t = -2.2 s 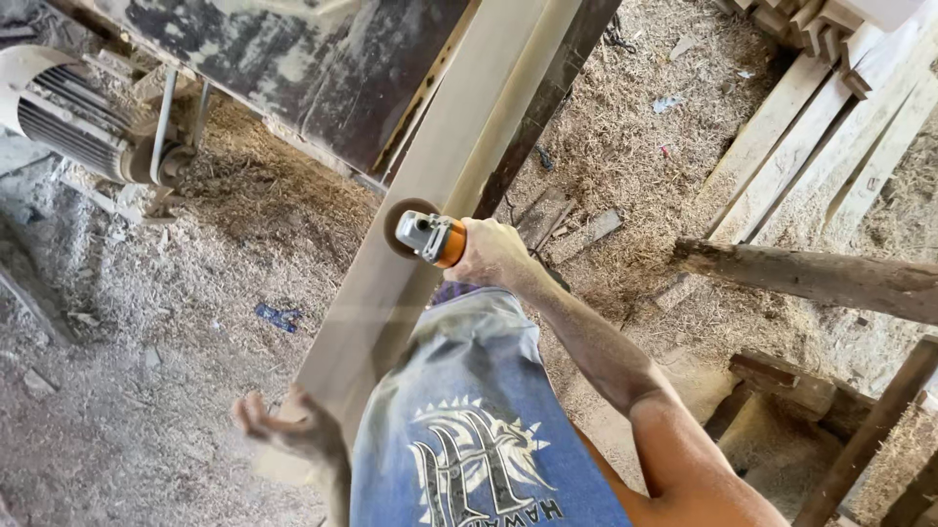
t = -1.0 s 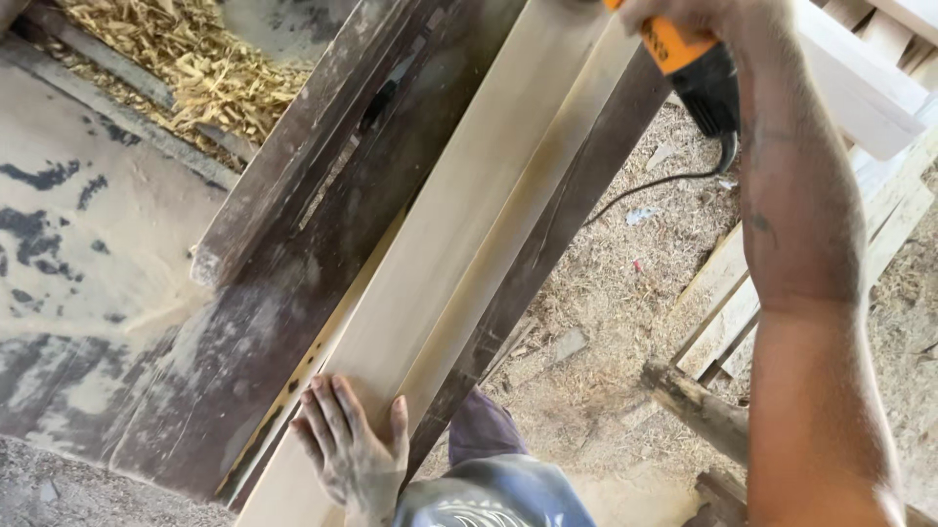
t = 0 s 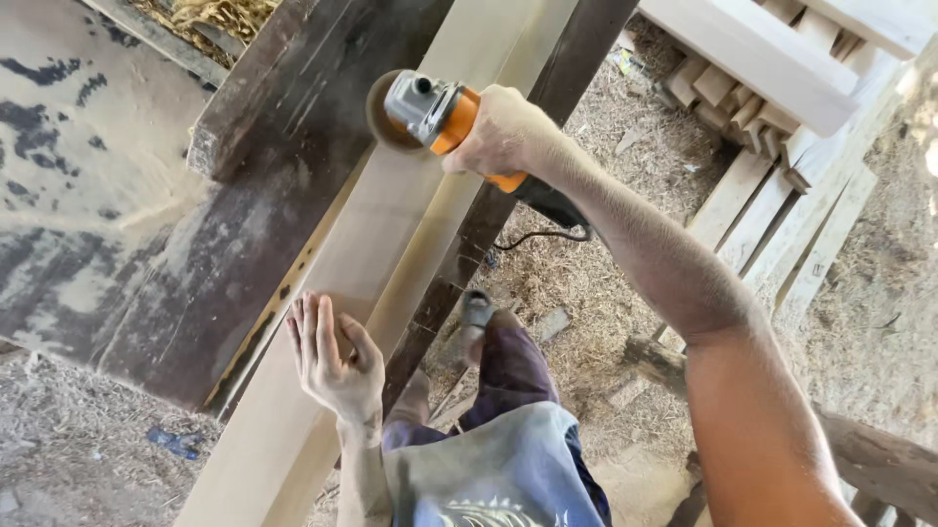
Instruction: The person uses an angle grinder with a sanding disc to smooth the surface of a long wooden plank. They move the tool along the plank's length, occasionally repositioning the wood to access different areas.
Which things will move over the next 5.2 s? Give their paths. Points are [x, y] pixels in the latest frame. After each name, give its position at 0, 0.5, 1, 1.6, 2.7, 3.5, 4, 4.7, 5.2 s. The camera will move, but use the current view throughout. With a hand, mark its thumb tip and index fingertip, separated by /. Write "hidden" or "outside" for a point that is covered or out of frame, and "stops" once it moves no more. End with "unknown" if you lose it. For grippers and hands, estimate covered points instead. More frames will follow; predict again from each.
orange and black angle grinder: [472, 135] outside outside outside outside outside outside outside outside
left hand: [338, 320]/[322, 298] [434, 168]/[374, 156] [422, 188]/[376, 179] [447, 115]/[390, 111] outside outside outside outside outside
right hand: [461, 163]/[476, 138] outside outside outside outside outside outside outside outside

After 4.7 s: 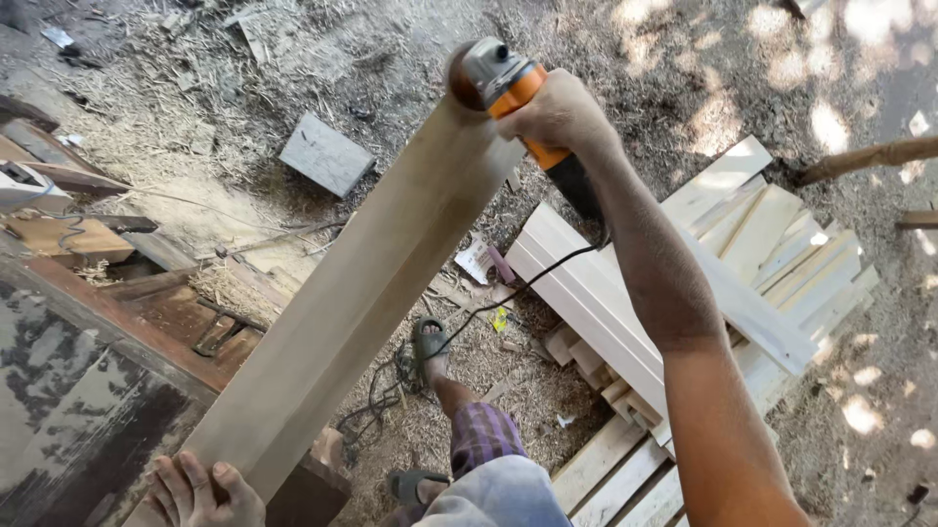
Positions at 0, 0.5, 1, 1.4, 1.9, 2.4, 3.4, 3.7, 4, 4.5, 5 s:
orange and black angle grinder: [532, 120] [542, 105] [555, 124] [459, 216] [624, 176] [581, 371] [337, 509] [339, 486] [352, 470] [380, 435] [410, 396]
left hand: [216, 464]/[192, 460] [211, 465]/[183, 449] [210, 464]/[188, 452] [212, 464]/[188, 448] [192, 503]/[142, 517] outside outside/[351, 491] [324, 499]/[357, 464] [345, 482]/[371, 452] [372, 447]/[394, 423] [408, 405]/[421, 389]
right hand: [508, 139]/[520, 117] [513, 128]/[528, 106] [531, 148]/[545, 128] [457, 251]/[466, 225] [609, 175]/[611, 151] [566, 381]/[572, 366] [328, 516]/[340, 494] [329, 506]/[340, 478] [341, 493]/[356, 472] [370, 454]/[384, 426] [401, 418]/[414, 393]

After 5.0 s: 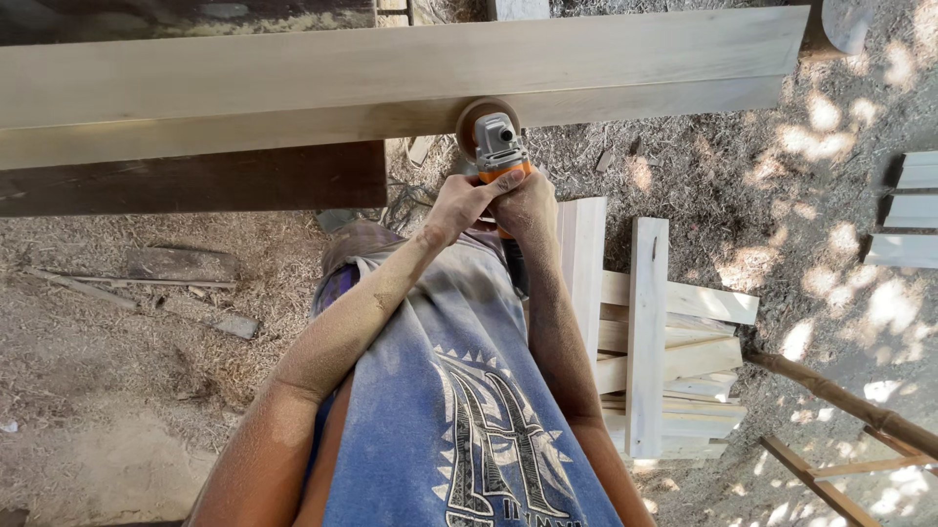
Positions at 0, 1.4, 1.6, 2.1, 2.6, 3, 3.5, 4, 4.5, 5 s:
orange and black angle grinder: [504, 181] [469, 180] [433, 180] [492, 175] [582, 170] [644, 170] [596, 170] [590, 170] [627, 172] [556, 169]
left hand: [514, 179]/[501, 191] [479, 174]/[472, 186] [435, 176]/[438, 189] [501, 172]/[498, 188] [600, 166]/[581, 175] [669, 167]/[636, 183] [613, 165]/[588, 179] [607, 167]/[584, 179] [649, 163]/[616, 183] [568, 167]/[552, 182]
right hand: [487, 188]/[504, 185] [461, 183]/[468, 180] [422, 188]/[435, 190] [481, 181]/[495, 174] [568, 174]/[578, 168] [627, 171]/[635, 171] [585, 174]/[592, 171] [580, 172]/[579, 176] [611, 174]/[622, 176] [549, 172]/[556, 171]

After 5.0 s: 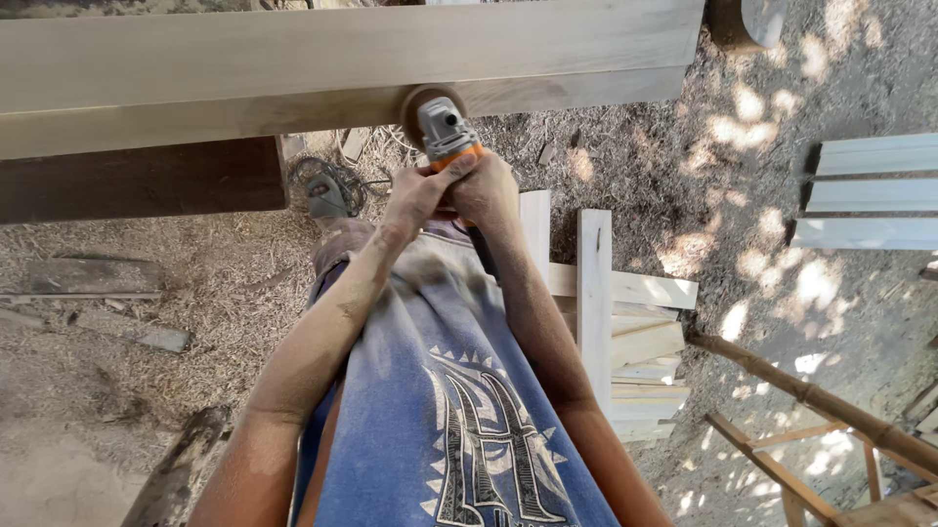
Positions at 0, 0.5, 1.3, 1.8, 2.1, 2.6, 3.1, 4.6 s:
orange and black angle grinder: [456, 165] [544, 169] [404, 167] [508, 165] [567, 164] [643, 156] [613, 154] [667, 149]
left hand: [464, 163]/[457, 179] [565, 162]/[538, 183] [410, 168]/[407, 181] [522, 163]/[507, 179] [583, 164]/[556, 175] [675, 149]/[636, 166] [638, 153]/[603, 165] [696, 144]/[651, 158]
right hand: [448, 169]/[457, 168] [533, 165]/[541, 165] [393, 174]/[414, 172] [500, 170]/[508, 166] [556, 169]/[567, 162] [629, 156]/[635, 159] [597, 160]/[604, 158] [651, 152]/[665, 149]

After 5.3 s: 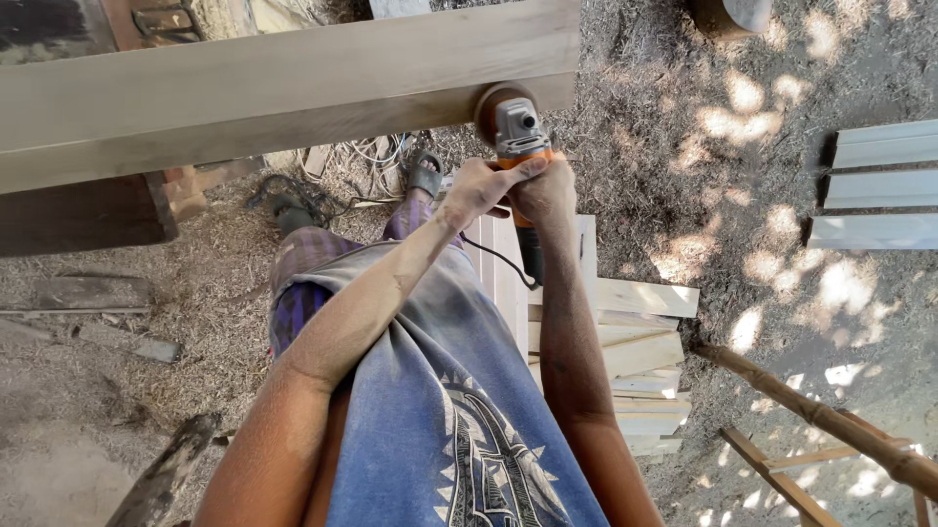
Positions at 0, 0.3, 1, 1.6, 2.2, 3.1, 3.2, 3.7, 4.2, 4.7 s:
orange and black angle grinder: [523, 171] [451, 184] [211, 214] [64, 226] [231, 215] [82, 240] [34, 240] [43, 241] [186, 228] [121, 237]
left hand: [537, 166]/[521, 177] [458, 183]/[453, 193] [200, 218]/[233, 228] [40, 230]/[104, 239] [208, 215]/[242, 222] [46, 237]/[112, 247] [4, 248]/[76, 259] outside/[64, 252] [140, 229]/[179, 244] [97, 243]/[137, 260]
right hand: [503, 173]/[524, 171] [429, 192]/[452, 181] [195, 226]/[220, 214] [66, 246]/[100, 230] [225, 215]/[245, 216] [68, 248]/[96, 237] [9, 257]/[41, 240] [45, 249]/[65, 242] [200, 224]/[217, 222] [108, 240]/[131, 237]

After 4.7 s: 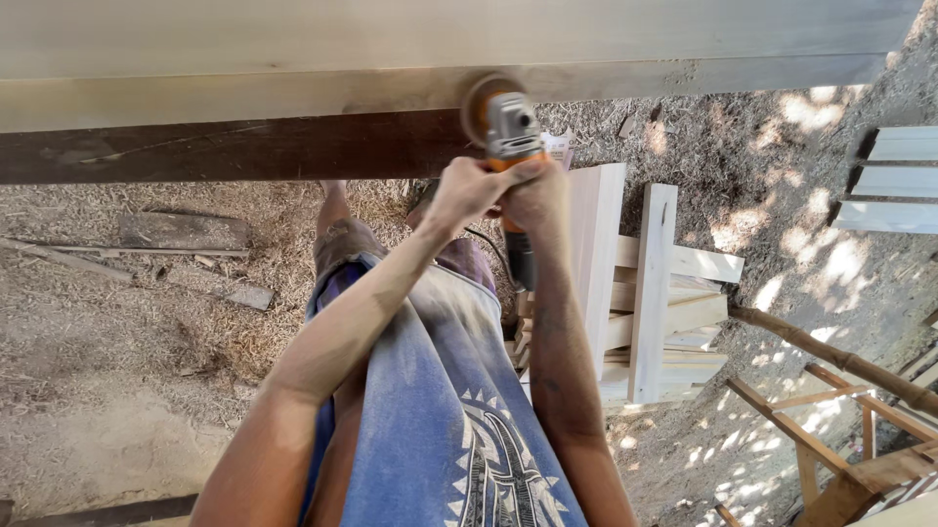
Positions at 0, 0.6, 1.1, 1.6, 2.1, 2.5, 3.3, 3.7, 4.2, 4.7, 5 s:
orange and black angle grinder: [516, 168] [502, 162] [571, 160] [436, 166] [541, 161] [574, 160] [451, 156] [615, 156] [592, 160] [329, 174] [82, 191]
left hand: [533, 172]/[505, 192] [516, 166]/[496, 181] [602, 154]/[563, 168] [445, 165]/[437, 180] [560, 159]/[530, 175] [609, 155]/[571, 162] [460, 163]/[452, 176] [642, 155]/[610, 169] [619, 165]/[582, 189] [336, 182]/[343, 201] [68, 205]/[117, 214]
right hand: [499, 171]/[507, 169] [484, 166]/[497, 159] [570, 151]/[573, 160] [416, 173]/[434, 161] [532, 166]/[536, 166] [574, 153]/[577, 157] [441, 171]/[454, 165] [601, 164]/[608, 161] [585, 163]/[591, 161] [321, 179]/[335, 166] [97, 214]/[117, 189]

